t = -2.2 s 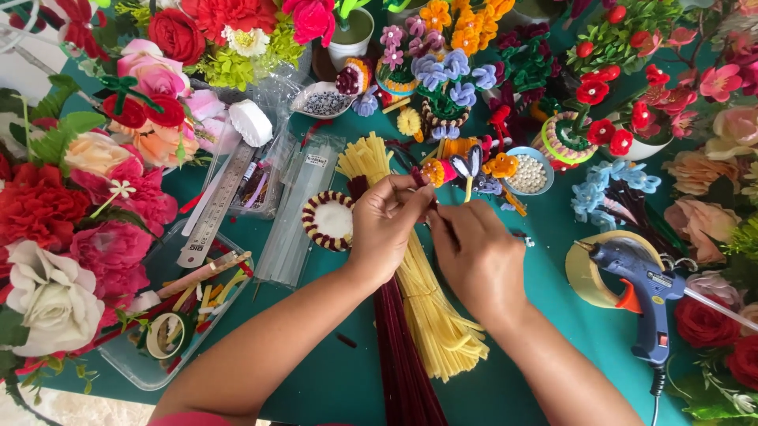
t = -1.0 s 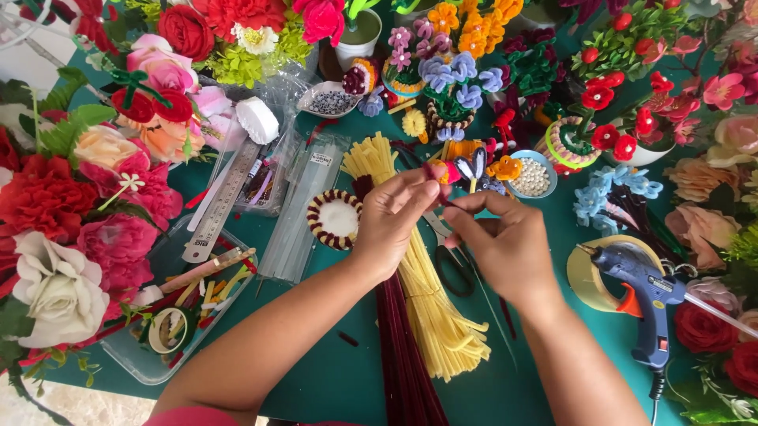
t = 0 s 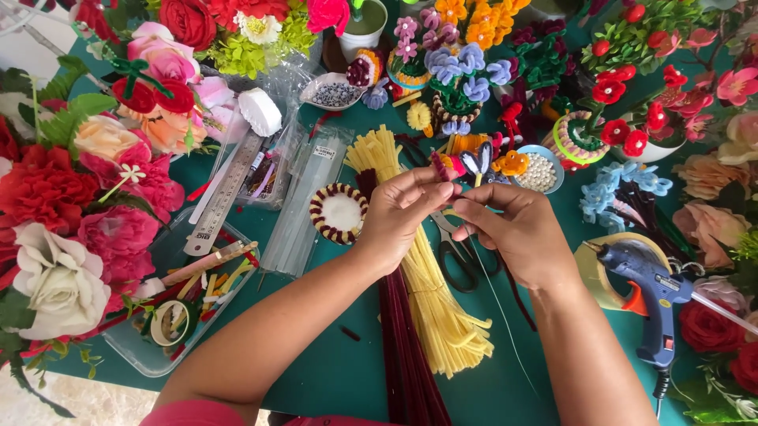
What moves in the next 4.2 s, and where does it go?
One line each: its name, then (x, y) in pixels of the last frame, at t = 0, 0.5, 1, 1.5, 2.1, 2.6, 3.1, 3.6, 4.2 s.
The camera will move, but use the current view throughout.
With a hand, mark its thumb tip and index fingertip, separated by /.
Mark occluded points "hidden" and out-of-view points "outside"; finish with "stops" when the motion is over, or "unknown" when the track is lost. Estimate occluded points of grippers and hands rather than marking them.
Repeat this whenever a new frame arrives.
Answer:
left hand: (453, 190)/(455, 172) (443, 183)/(442, 175) (452, 195)/(453, 203) (454, 192)/(459, 183) (452, 194)/(456, 187) (446, 192)/(446, 197) (454, 193)/(457, 200) (451, 187)/(456, 187) (451, 184)/(457, 176)

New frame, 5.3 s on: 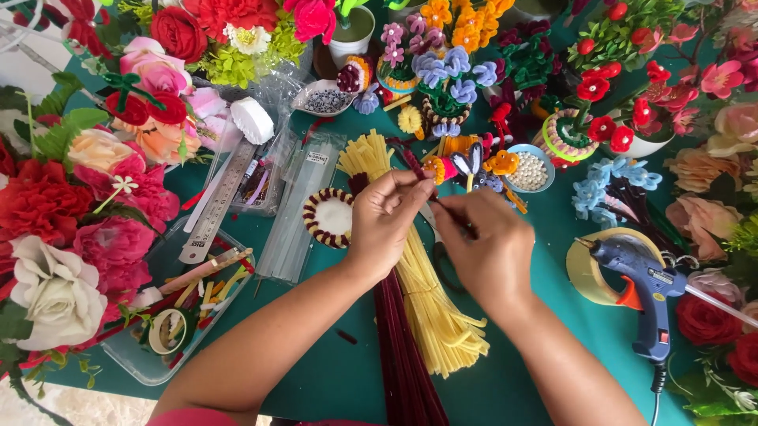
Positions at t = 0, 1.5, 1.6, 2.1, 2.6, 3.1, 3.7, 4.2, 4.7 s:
left hand: (433, 184)/(435, 180) (437, 184)/(437, 172) (438, 187)/(437, 176) (436, 190)/(433, 177) (432, 189)/(424, 187) (442, 191)/(444, 198) (438, 187)/(442, 184) (433, 187)/(442, 183) (436, 192)/(436, 198)
right hand: (438, 206)/(441, 203) (440, 209)/(439, 208) (442, 205)/(437, 208) (449, 201)/(444, 201) (444, 203)/(444, 206) (452, 207)/(444, 215) (450, 211)/(441, 211) (450, 196)/(437, 201) (442, 200)/(443, 204)

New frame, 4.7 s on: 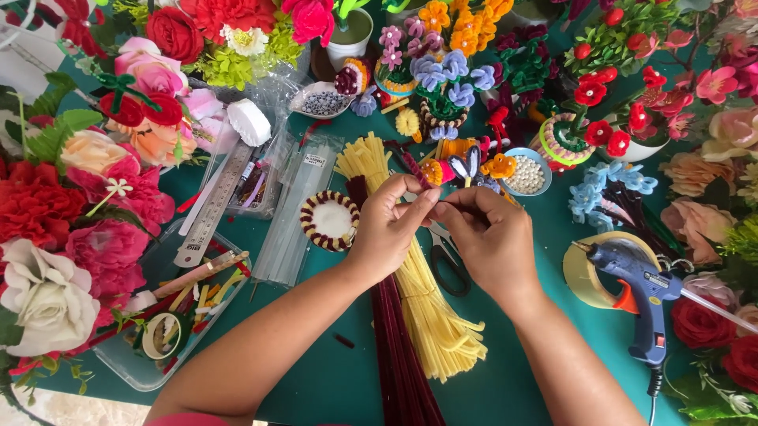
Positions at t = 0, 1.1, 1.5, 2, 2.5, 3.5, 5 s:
left hand: (434, 196)/(435, 201) (444, 195)/(452, 191) (443, 196)/(448, 197) (445, 200)/(450, 197) (443, 195)/(448, 192) (435, 190)/(438, 197) (437, 194)/(437, 206)

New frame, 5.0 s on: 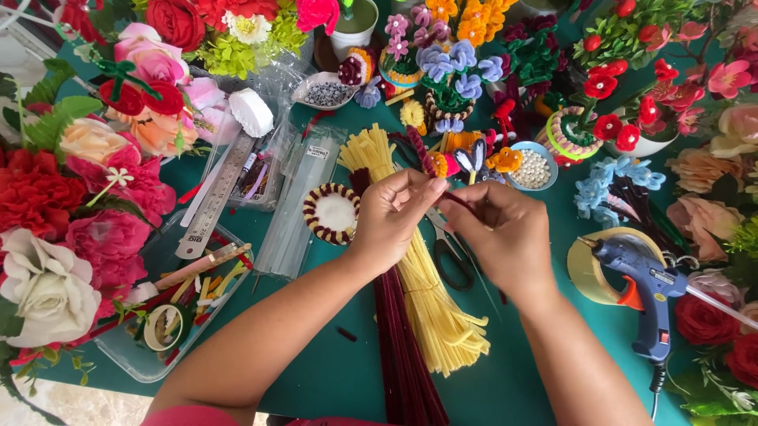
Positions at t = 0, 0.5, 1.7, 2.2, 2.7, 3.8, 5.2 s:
left hand: (442, 187)/(442, 199) (447, 190)/(452, 199) (445, 192)/(442, 205) (448, 193)/(454, 184) (447, 188)/(451, 174) (450, 189)/(451, 170) (445, 189)/(445, 175)

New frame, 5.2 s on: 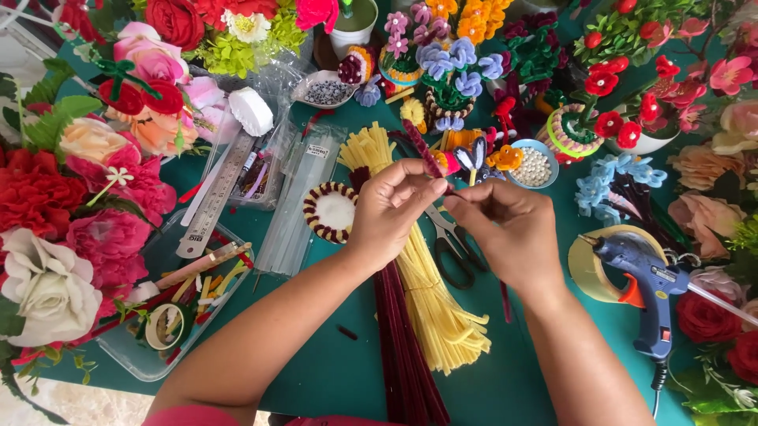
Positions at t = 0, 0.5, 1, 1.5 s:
left hand: (445, 186)/(445, 173) (448, 188)/(447, 179) (449, 187)/(448, 188) (455, 189)/(452, 183)

